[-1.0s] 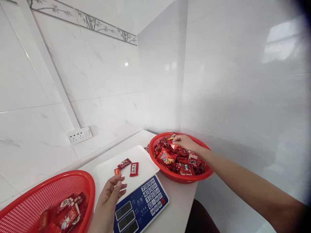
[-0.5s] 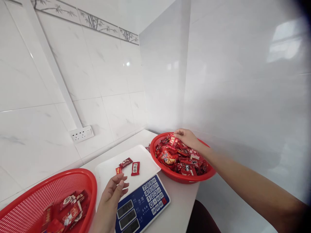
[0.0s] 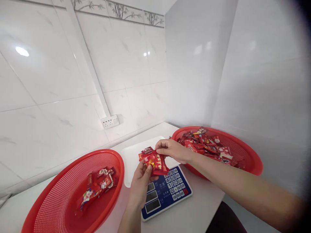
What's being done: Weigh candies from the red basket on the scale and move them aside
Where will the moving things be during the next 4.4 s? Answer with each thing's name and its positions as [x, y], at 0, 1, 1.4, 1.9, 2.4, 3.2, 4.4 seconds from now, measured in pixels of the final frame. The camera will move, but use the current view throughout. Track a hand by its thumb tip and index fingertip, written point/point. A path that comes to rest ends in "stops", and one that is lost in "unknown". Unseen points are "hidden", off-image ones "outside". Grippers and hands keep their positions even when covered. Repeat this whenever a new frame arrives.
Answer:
red snack packet with yellow circle: [156, 163] [145, 163] stops
small red packet with pale lettering: hidden [181, 145] [166, 159] stops
left hand: [151, 163]/[151, 157] [134, 160]/[133, 156] [133, 161]/[131, 156] [132, 160]/[130, 155] [133, 161]/[131, 155] [140, 162]/[138, 157] [136, 160]/[135, 156]
right hand: [156, 151]/[157, 149] [181, 138]/[181, 137] [175, 140]/[173, 138] [206, 147]/[204, 142] [219, 157]/[214, 153] [214, 150]/[215, 146] [216, 147]/[219, 139]

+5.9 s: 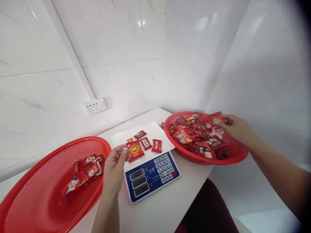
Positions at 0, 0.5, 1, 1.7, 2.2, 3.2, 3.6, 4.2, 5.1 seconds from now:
red candy with white flower pattern: hidden hidden hidden hidden hidden hidden [203, 127] [168, 140] [149, 151]
large red snack bag with cartoon print: [184, 137] [184, 137] [184, 137] [184, 137] [219, 132] hidden hidden hidden hidden
shiny red snack packet: [219, 120] [209, 127] [189, 117] [207, 126] hidden hidden hidden hidden hidden
left hand: [126, 149]/[126, 146] [128, 149]/[126, 146] [125, 149]/[124, 145] [124, 150]/[122, 145] [127, 149]/[125, 146] [130, 149]/[127, 146] [129, 149]/[126, 146] [127, 149]/[126, 146] [117, 149]/[117, 146]
right hand: [215, 122]/[217, 119] [199, 133]/[194, 128] [192, 118]/[186, 116] [186, 141]/[177, 129] [184, 143]/[179, 130] [197, 138]/[192, 135] [200, 129]/[198, 130] [161, 132]/[159, 131] [192, 148]/[190, 142]

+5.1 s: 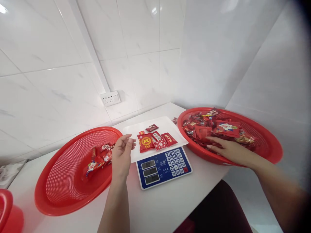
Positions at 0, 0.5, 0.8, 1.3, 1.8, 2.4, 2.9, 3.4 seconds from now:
left hand: [131, 138]/[131, 135] [149, 144]/[150, 141] [159, 150]/[161, 147] [157, 148]/[159, 150] [141, 141]/[142, 139] [132, 138]/[134, 137] [140, 140]/[141, 138] [148, 148]/[147, 140]

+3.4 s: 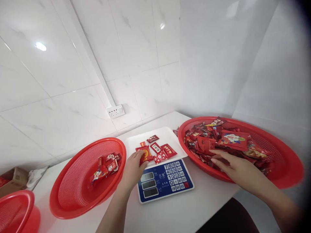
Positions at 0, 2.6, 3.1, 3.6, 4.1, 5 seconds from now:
small red packet with pale lettering: [168, 151] [168, 151] [165, 147] [210, 134] hidden hidden
left hand: [146, 160]/[146, 152] [126, 179]/[125, 171] [127, 181]/[125, 172] [127, 182]/[124, 172] [126, 181]/[123, 172] [124, 180]/[122, 172]
right hand: [211, 158]/[208, 151] [215, 172]/[211, 158] [167, 152]/[165, 146] [206, 135]/[204, 131] [228, 135]/[227, 128] [165, 157]/[160, 155]

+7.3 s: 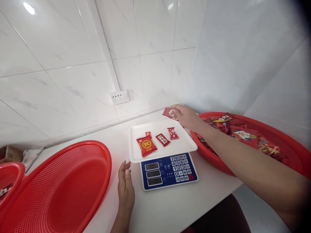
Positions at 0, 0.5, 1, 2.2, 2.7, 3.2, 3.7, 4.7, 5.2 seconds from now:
red candy with white flower pattern: [173, 133] [173, 133] [173, 133] [175, 124] [175, 125] [179, 130] [174, 136] stops
dark red candy packet: [171, 113] [169, 124] [158, 134] stops
right hand: [174, 109]/[167, 109] [172, 121]/[167, 121] [172, 128]/[169, 124] [176, 120]/[174, 118] [177, 122]/[175, 120] [179, 126]/[176, 125] [175, 128]/[171, 123] stops

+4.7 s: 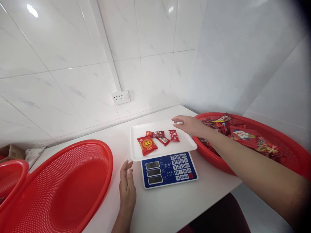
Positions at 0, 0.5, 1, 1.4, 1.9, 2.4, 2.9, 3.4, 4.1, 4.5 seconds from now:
red snack packet with yellow circle: [147, 144] [147, 144] [147, 144] [147, 144] [147, 144] [150, 137] [152, 138] [133, 152] [125, 158] [127, 157]
red candy with white flower pattern: [174, 135] [174, 135] [174, 135] [172, 129] [163, 145] stops
dark red candy packet: [158, 134] [158, 134] [158, 134] [158, 134] [158, 134] [158, 134] [158, 134] [158, 134] [154, 131] [147, 134]
left hand: [128, 168]/[128, 161] [128, 168]/[128, 161] [129, 168]/[128, 161] [128, 169]/[128, 161] [127, 168]/[127, 161] [128, 169]/[127, 161] [128, 171]/[128, 163] [130, 152]/[125, 147] [120, 157]/[114, 152] [122, 155]/[116, 150]
right hand: [175, 124]/[172, 121] [174, 125]/[171, 122] [172, 135]/[169, 127] [172, 128]/[170, 128] [152, 146]/[159, 149] [157, 137]/[159, 140] [158, 137]/[160, 141] [156, 138]/[157, 127] [155, 136]/[156, 135] [149, 139]/[149, 136]

